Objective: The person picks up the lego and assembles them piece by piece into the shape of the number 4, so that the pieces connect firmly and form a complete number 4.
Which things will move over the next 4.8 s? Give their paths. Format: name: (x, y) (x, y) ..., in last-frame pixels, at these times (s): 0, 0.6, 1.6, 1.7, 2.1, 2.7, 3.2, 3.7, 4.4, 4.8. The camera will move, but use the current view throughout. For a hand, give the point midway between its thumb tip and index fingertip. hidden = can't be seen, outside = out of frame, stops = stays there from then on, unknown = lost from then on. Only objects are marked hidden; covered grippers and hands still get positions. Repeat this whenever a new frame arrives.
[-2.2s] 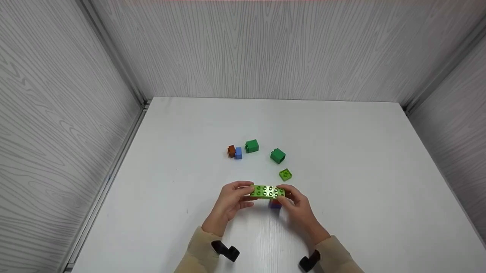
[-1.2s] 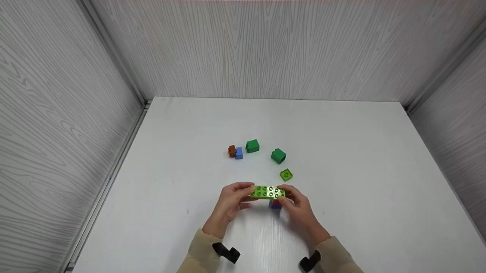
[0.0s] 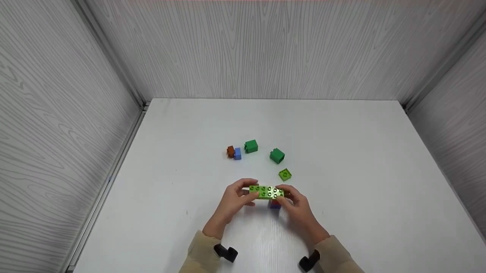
small lime square lego piece: (285, 174) (285, 174) (285, 174) (285, 174) (285, 174) (285, 175) (285, 176) (287, 180) (293, 188) (291, 192)
left hand: (255, 183) (262, 186) stops
right hand: (273, 188) (274, 188) (284, 182) (286, 179) (287, 173) (281, 172) (281, 173) (283, 177) (290, 185) (287, 189)

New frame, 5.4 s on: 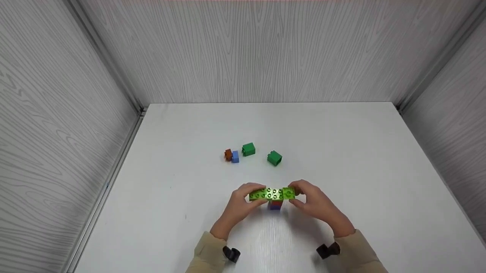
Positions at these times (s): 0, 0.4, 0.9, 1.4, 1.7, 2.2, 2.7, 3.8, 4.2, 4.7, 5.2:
right hand: (286, 191) (286, 190) (285, 192) (286, 193) (284, 191) (278, 192) (272, 192) stops

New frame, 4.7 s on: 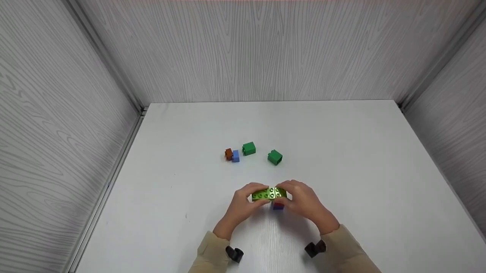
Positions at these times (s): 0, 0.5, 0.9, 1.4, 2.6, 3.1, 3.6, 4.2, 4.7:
left hand: (266, 190) (265, 189) (266, 189) (267, 188) (248, 144) (244, 145) (246, 145) (247, 145) (247, 153)

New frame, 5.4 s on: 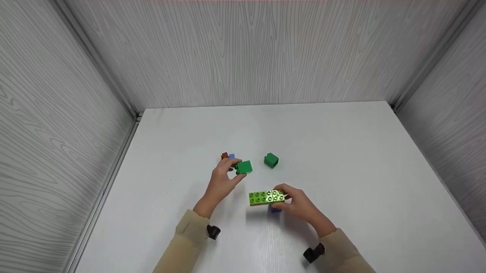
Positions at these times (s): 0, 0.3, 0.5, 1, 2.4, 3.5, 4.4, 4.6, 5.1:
dark green lego brick: (244, 168) (246, 178) (246, 182) (250, 191) (254, 193) (253, 192) (254, 191) (254, 191) (252, 187)
left hand: (241, 165) (243, 175) (243, 179) (250, 187) (254, 183) (253, 188) (254, 189) (254, 187) (251, 183)

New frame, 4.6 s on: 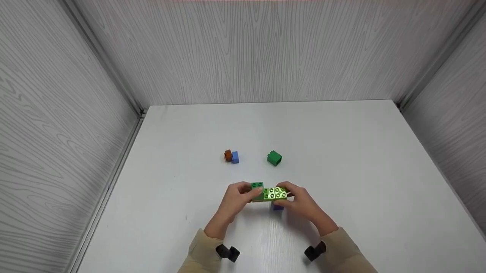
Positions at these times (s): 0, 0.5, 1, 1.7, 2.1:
right hand: (271, 192) (269, 189) (269, 187) (273, 191) (286, 185)

